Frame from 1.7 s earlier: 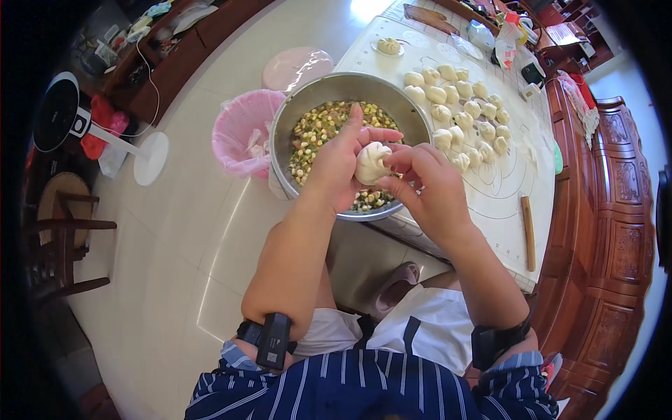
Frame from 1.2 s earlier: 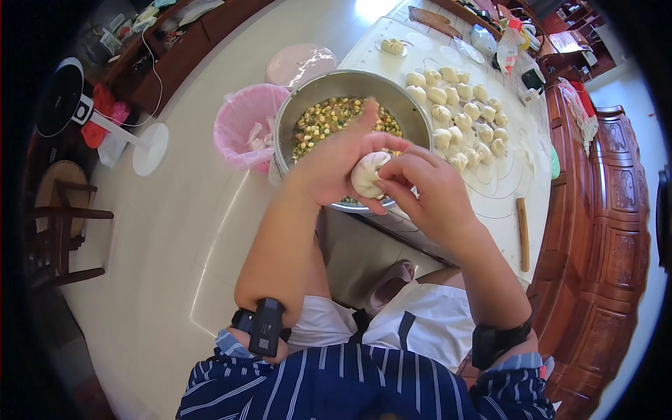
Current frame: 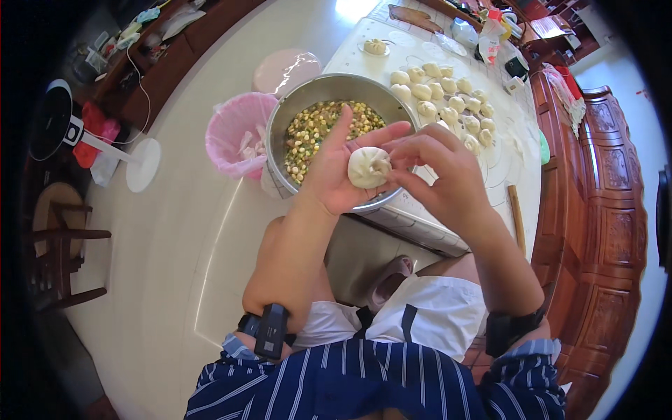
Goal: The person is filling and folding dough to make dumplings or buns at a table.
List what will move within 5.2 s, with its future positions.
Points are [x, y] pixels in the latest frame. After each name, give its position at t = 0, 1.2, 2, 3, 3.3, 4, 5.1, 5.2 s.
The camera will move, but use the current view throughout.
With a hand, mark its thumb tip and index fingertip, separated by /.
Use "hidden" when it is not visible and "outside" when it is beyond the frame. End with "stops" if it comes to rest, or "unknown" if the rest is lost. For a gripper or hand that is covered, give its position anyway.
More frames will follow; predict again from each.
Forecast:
pleated white bun: [369, 167] [380, 174] [372, 159] [378, 164] [380, 166] [379, 155] stops
left hand: [345, 109]/[408, 130] [369, 120]/[416, 143] [344, 115]/[396, 113] [361, 122]/[408, 123] [361, 122]/[411, 127] [333, 124]/[395, 110] [322, 122]/[383, 96] [322, 121]/[386, 95]
right hand: [394, 181]/[401, 164] [403, 186]/[406, 168] [398, 168]/[404, 154] [395, 166]/[399, 151] [399, 166]/[402, 158] [379, 186]/[403, 137] [389, 160]/[397, 155] [391, 159]/[396, 155]

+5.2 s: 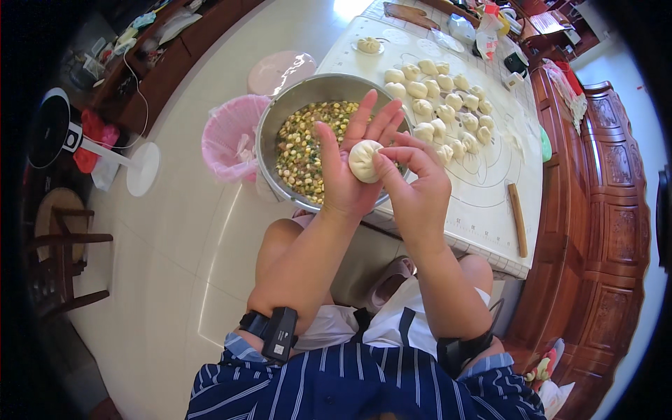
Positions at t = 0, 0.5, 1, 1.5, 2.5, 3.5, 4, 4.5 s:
pleated white bun: [366, 161] [369, 163] [380, 169] [376, 177] [378, 162] [385, 170] [390, 167] [377, 172]
left hand: [308, 124]/[374, 94] [325, 120]/[392, 106] [334, 129]/[400, 124] [318, 127]/[384, 106] [332, 122]/[397, 111] [346, 118]/[412, 120] [353, 120]/[418, 122] [345, 125]/[400, 117]
right hand: [380, 161]/[386, 156] [385, 175]/[389, 150] [362, 199]/[394, 126] [386, 211]/[411, 135] [379, 181]/[393, 136] [397, 183]/[393, 166] [389, 188]/[397, 146] [360, 175]/[365, 147]

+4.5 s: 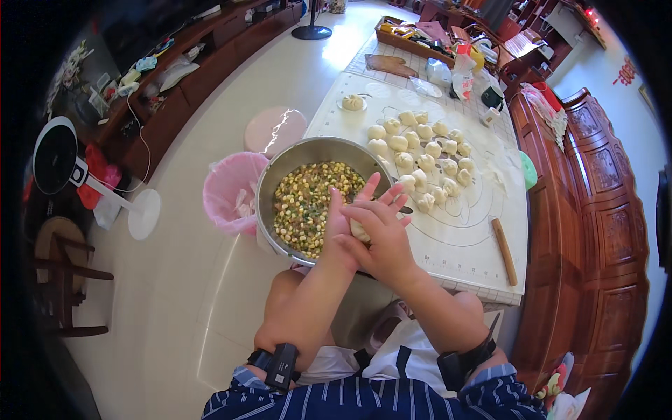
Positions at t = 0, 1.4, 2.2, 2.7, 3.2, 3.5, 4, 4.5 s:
pleated white bun: [361, 228] [378, 90] [371, 95] [376, 94] [393, 88] [393, 86] [386, 92] [388, 97]
left hand: [332, 187]/[381, 174] [185, 181]/[211, 182] [337, 84]/[337, 88] [361, 102]/[358, 101] [364, 96]/[361, 95] [369, 96]/[366, 94] [377, 98]/[371, 93] [376, 99]/[371, 96]
right hand: [347, 232]/[349, 207] [374, 99]/[377, 88] [384, 93]/[394, 90] [370, 101]/[377, 92] [395, 81]/[395, 88] [388, 83]/[395, 87] [390, 93]/[397, 93] [380, 98]/[390, 99]

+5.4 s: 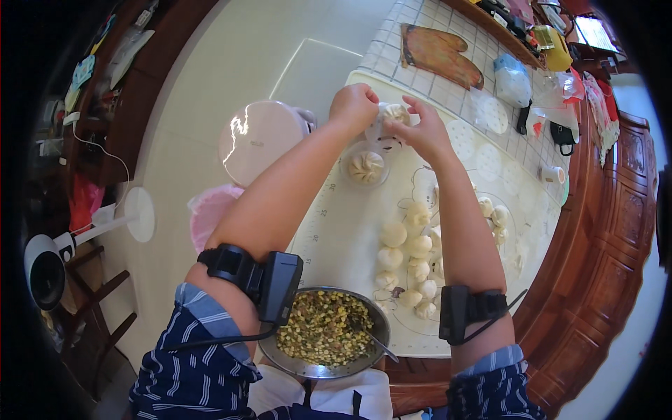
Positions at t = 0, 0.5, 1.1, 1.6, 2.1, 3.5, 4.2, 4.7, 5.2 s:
left hand: [373, 108]/[371, 103] [370, 109]/[371, 104] [371, 110]/[369, 106] [372, 109]/[371, 106] [370, 108]/[373, 103] [365, 105]/[369, 102] [184, 180]/[205, 170] [186, 247]/[203, 238] [262, 312]/[280, 306]
right hand: [387, 123]/[401, 102] [394, 127]/[404, 105] [390, 130]/[404, 117] [392, 128]/[398, 123] [391, 124]/[400, 115] [392, 137]/[412, 113] [429, 282]/[436, 263] outside outside

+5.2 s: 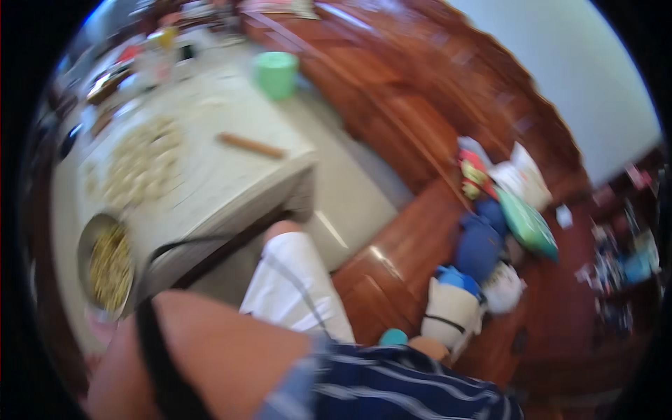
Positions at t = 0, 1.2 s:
left hand: [126, 334]/[133, 322] [157, 267]/[173, 253]

